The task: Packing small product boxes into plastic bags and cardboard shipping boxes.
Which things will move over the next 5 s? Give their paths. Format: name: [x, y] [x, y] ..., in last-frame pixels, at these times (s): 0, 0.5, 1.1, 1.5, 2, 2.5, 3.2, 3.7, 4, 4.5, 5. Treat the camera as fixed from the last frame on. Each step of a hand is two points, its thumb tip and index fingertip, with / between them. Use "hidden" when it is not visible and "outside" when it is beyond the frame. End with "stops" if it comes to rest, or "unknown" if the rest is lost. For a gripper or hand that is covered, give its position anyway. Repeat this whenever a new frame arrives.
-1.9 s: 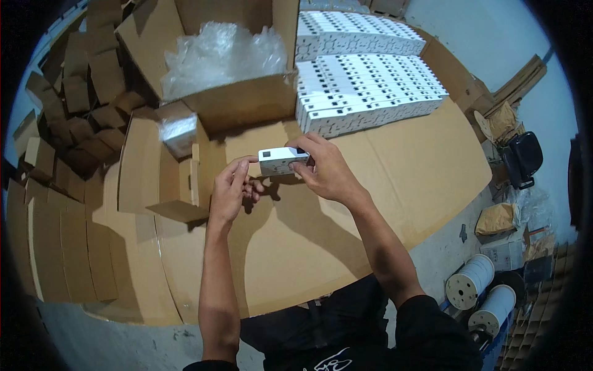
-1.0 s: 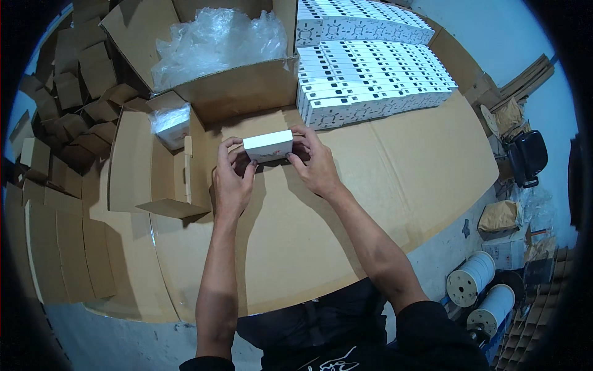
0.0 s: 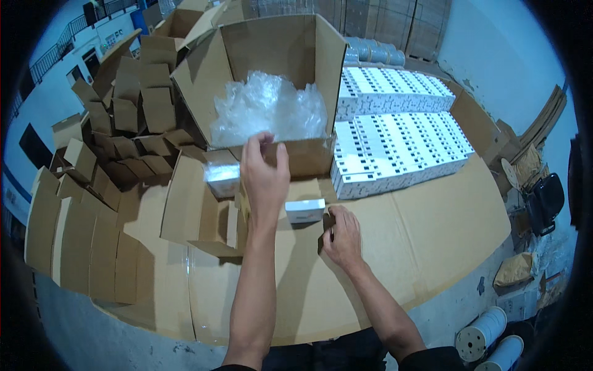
clear plastic bag: hidden hidden hidden [265, 83] [274, 75] [306, 266] [303, 285] [299, 262] [300, 263] stops
left hand: [280, 144]/[270, 136] [266, 90]/[255, 79] [265, 87]/[258, 79] [256, 73]/[252, 68] [251, 71]/[238, 61] [290, 271]/[283, 262] [289, 263]/[287, 265] [270, 250]/[274, 255] [266, 249]/[271, 253] [273, 250]/[280, 255] [316, 272]/[290, 249]
right hand: [331, 231]/[333, 211] [326, 233]/[329, 212] [326, 232]/[328, 214] [325, 231]/[327, 213] [332, 230]/[336, 217] [320, 264]/[323, 255] [323, 262]/[322, 261] [317, 266]/[324, 253] [331, 256]/[331, 254] [331, 248]/[338, 234] [307, 251]/[308, 246]

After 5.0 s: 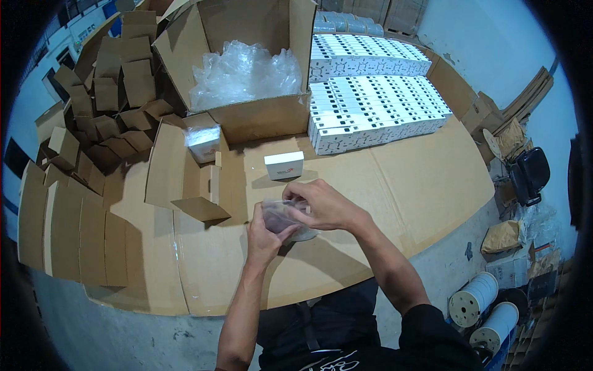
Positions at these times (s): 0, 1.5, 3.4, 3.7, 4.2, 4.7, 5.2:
small white product box: [284, 166] [284, 166] [292, 171] [288, 180] [284, 187] [275, 187] [279, 187]
clear plastic bag: [287, 221] [289, 212] [284, 200] [286, 202] [287, 202] [279, 196] [280, 188]
left hand: [302, 227]/[275, 205] [300, 236]/[276, 205] [290, 223]/[268, 192] [291, 223]/[272, 194] [277, 191]/[275, 184] [261, 183]/[264, 178] [253, 180]/[256, 173]
right hand: [291, 203]/[292, 199] [298, 168]/[294, 158] [314, 169]/[319, 158] [309, 174]/[313, 162] [303, 175]/[306, 169] [297, 177]/[296, 175] [303, 173]/[302, 172]

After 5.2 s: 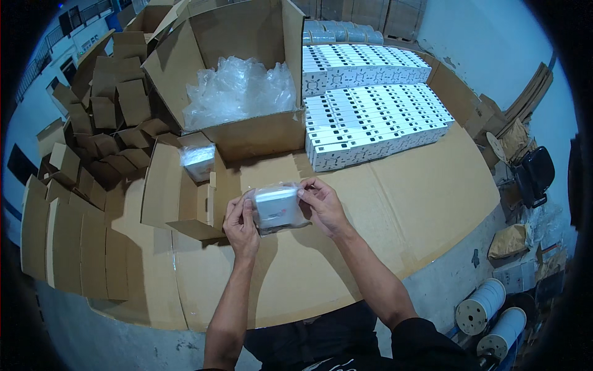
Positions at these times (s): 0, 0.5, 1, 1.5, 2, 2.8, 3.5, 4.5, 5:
small white product box: [276, 206] [277, 205] [279, 199] [279, 200] [283, 209] [282, 210] [284, 210] [283, 186] [217, 140]
clear plastic bag: [276, 208] [273, 204] [277, 196] [273, 198] [278, 208] [277, 210] [281, 212] [277, 187] [212, 141]
left hand: [248, 200]/[252, 192] [241, 202]/[242, 195] [262, 209]/[257, 200] [250, 205]/[252, 204] [269, 206]/[268, 200] [259, 199]/[257, 201] [279, 210]/[273, 196] [276, 230]/[265, 212] [283, 246]/[273, 224]
right hand: [299, 191]/[298, 190] [285, 213]/[288, 186] [295, 207]/[294, 177] [288, 209]/[290, 186] [289, 203]/[287, 189] [299, 207]/[293, 188] [295, 207]/[289, 195] [298, 180]/[299, 175] [239, 142]/[235, 135]

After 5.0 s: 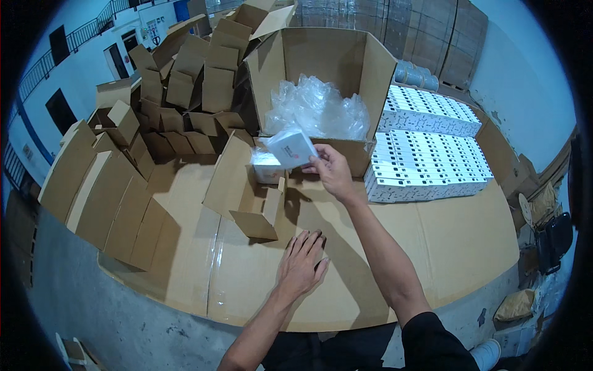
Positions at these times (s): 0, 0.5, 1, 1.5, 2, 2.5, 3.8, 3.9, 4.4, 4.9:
small white product box: [293, 148] [271, 160] [265, 171] stops
clear plastic bag: [288, 148] [267, 159] [262, 169] [267, 171] stops
small white product box: hidden hidden hidden hidden hidden [376, 120] [336, 211] stops
left hand: [326, 261]/[322, 238] [326, 259]/[323, 236] [326, 259]/[321, 237] [323, 256]/[320, 235] [323, 240]/[325, 221] unknown
right hand: [311, 156]/[308, 149] [290, 160]/[286, 150] [279, 170]/[279, 163] [295, 175]/[293, 164] [395, 135]/[395, 116] [385, 129]/[387, 111] [348, 225]/[348, 212] [347, 223]/[348, 212] [347, 220]/[353, 212] [357, 231]/[361, 214]

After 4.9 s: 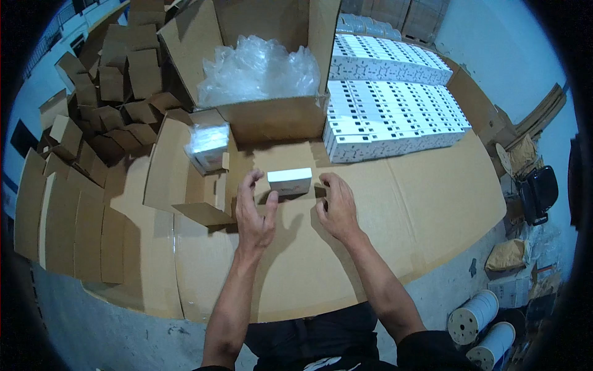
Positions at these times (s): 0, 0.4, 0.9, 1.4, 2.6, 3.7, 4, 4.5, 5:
clear plastic bag: hidden hidden [240, 62] [244, 57] [295, 208] [306, 213] [304, 217] [292, 228] [302, 233]
left hand: [273, 192]/[258, 172] [271, 86]/[267, 75] [226, 65]/[227, 59] [223, 50]/[220, 50] [276, 222]/[270, 209] [302, 239]/[288, 217] [297, 236]/[291, 227] [273, 216]/[279, 221] [267, 215]/[278, 222]
right hand: [323, 199]/[325, 179] [321, 200]/[323, 182] [318, 201]/[320, 184] [317, 199]/[320, 181] [314, 219]/[317, 215] [345, 210]/[352, 194] [324, 207]/[324, 206] [312, 230]/[314, 225] [319, 219]/[321, 218]

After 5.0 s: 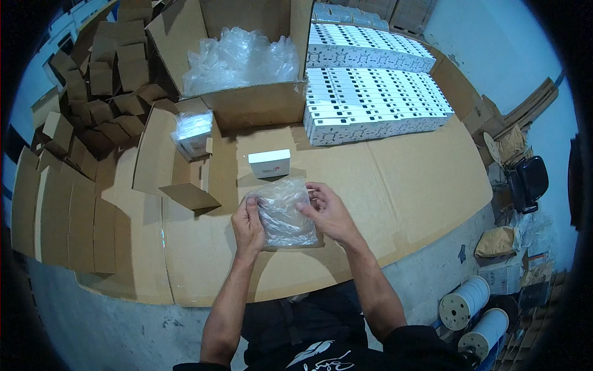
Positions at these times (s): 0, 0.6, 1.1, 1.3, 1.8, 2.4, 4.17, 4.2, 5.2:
small white product box: [270, 163] [270, 163] [270, 163] [270, 163] [270, 163] [270, 163] [289, 149] [289, 150] [278, 169]
clear plastic bag: [284, 213] [281, 209] [284, 211] [285, 212] [277, 211] [280, 209] [280, 190] [280, 190] [277, 181]
left hand: [251, 196]/[261, 203] [260, 200]/[256, 188] [284, 215]/[274, 201] [284, 215]/[275, 201] [280, 213]/[269, 200] [291, 226]/[277, 199] [282, 208]/[271, 187] [282, 208]/[271, 187] [262, 172]/[261, 166]
right hand: [300, 198]/[303, 199] [300, 185]/[298, 190] [302, 179]/[299, 164] [289, 190]/[285, 179] [288, 196]/[287, 189] [284, 204]/[277, 195] [314, 146]/[321, 140] [314, 146]/[321, 140] [290, 165]/[285, 165]

